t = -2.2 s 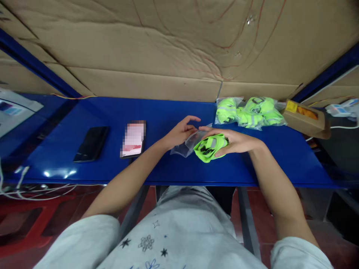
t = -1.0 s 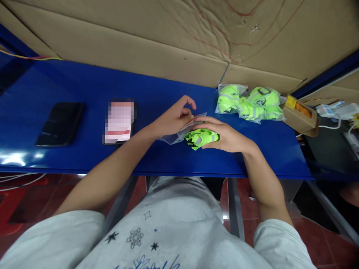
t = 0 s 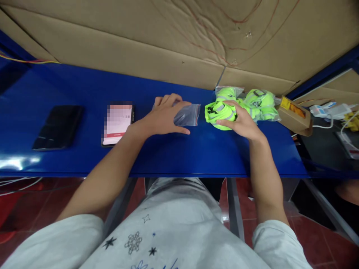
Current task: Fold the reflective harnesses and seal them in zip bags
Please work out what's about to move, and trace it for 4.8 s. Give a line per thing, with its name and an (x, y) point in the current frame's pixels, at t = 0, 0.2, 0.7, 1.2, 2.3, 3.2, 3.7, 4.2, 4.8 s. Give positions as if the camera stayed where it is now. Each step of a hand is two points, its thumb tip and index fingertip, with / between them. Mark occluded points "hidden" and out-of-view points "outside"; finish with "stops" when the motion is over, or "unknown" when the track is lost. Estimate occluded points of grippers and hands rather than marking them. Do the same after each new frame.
neon green reflective harness: (220, 114) (214, 111) (202, 120) (198, 123) (192, 121) (190, 120) (164, 124) (172, 137) (184, 140)
clear zip bag: (184, 115) (177, 113) (172, 116) (172, 118) (161, 113) (162, 111) (173, 125) (181, 136) (189, 132)
left hand: (192, 133)/(191, 103) (193, 134)/(194, 100) (193, 137)/(194, 107) (193, 138)/(196, 107) (192, 130)/(193, 108) (194, 132)/(195, 111) (205, 145)/(210, 124) (194, 116)/(201, 94) (203, 133)/(205, 122)
right hand: (215, 123)/(217, 104) (209, 119)/(212, 101) (206, 125)/(197, 113) (198, 130)/(193, 115) (194, 132)/(189, 119) (199, 131)/(188, 124) (194, 143)/(189, 144) (192, 146)/(180, 143) (204, 132)/(196, 128)

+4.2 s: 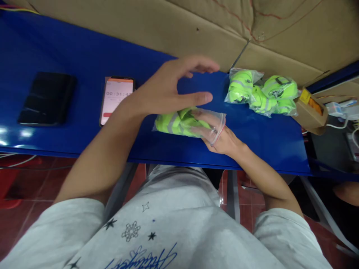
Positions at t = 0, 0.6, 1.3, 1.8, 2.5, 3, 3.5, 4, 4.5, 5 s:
neon green reflective harness: (179, 123) (193, 128) (204, 121) (204, 112) (206, 118) (208, 121) (212, 124) (207, 130) (204, 139) (204, 139)
clear zip bag: (190, 123) (200, 119) (208, 112) (209, 103) (212, 110) (214, 113) (216, 118) (210, 126) (205, 136) (204, 136)
left hand: (212, 100)/(224, 73) (217, 122)/(219, 109) (220, 100)/(216, 100) (211, 75)/(213, 91) (215, 81)/(222, 96) (224, 88)/(226, 99) (228, 96)/(224, 102) (223, 98)/(223, 106) (222, 102)/(207, 117) (224, 103)/(204, 117)
right hand: (200, 135)/(187, 130) (217, 121)/(208, 116) (240, 108)/(232, 111) (242, 101)/(240, 103) (234, 103)/(235, 109) (231, 106)/(232, 110) (231, 107)/(231, 109) (225, 115)/(226, 113) (217, 118)/(218, 117) (218, 109)/(223, 117)

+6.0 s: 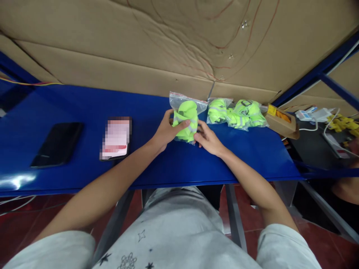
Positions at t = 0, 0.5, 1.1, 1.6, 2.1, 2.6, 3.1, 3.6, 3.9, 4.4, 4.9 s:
neon green reflective harness: (186, 121) (190, 121) (194, 123) (193, 125) (195, 129) (193, 123) (186, 104) (198, 108) stops
clear zip bag: (186, 117) (190, 118) (196, 121) (196, 125) (197, 129) (193, 121) (184, 101) (198, 106) stops
neon green reflective harness with black buckle: (247, 109) (247, 109) (247, 109) (247, 109) (247, 109) (247, 109) (247, 109) (231, 101) stops
clear zip bag: (247, 108) (247, 108) (247, 108) (247, 108) (247, 108) (247, 108) (247, 108) (231, 100) stops
left hand: (190, 120)/(180, 112) (191, 122)/(185, 110) (195, 129)/(185, 106) (187, 136)/(176, 102) (187, 137)/(177, 106) (189, 134)/(175, 108) (183, 109)/(173, 103) (193, 113)/(186, 102) (174, 101)/(176, 104) (166, 98)/(171, 123) (197, 123)/(190, 101)
right hand: (192, 134)/(191, 121) (192, 133)/(192, 121) (190, 133)/(193, 124) (191, 136)/(192, 128) (190, 140)/(193, 127) (198, 128)/(197, 123) (220, 114)/(221, 97) (227, 115)/(228, 101) (209, 130)/(213, 112) (211, 130)/(211, 134) (213, 125)/(209, 118)

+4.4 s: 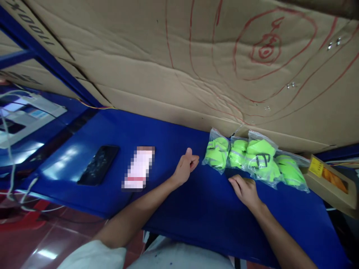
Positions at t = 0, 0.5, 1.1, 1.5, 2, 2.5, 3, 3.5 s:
neon green reflective harness with black buckle: (261, 156) (261, 156) (253, 154) (217, 174) (213, 180) (217, 180) (221, 182) (220, 181)
clear zip bag: (261, 154) (261, 154) (253, 154) (213, 175) (209, 185) (215, 185) (219, 186) (219, 185)
left hand: (189, 148)/(189, 169) (215, 175)/(212, 148) (208, 165)/(203, 154) (207, 176)/(205, 174) (211, 196)/(204, 194) (212, 198)/(211, 193) (215, 196)/(214, 195) (200, 186)/(200, 189)
right hand: (230, 179)/(229, 182) (232, 174)/(230, 166) (242, 157)/(243, 138) (218, 193)/(204, 188) (201, 207)/(210, 201) (214, 207)/(215, 198) (216, 208)/(217, 204) (243, 195)/(243, 200)

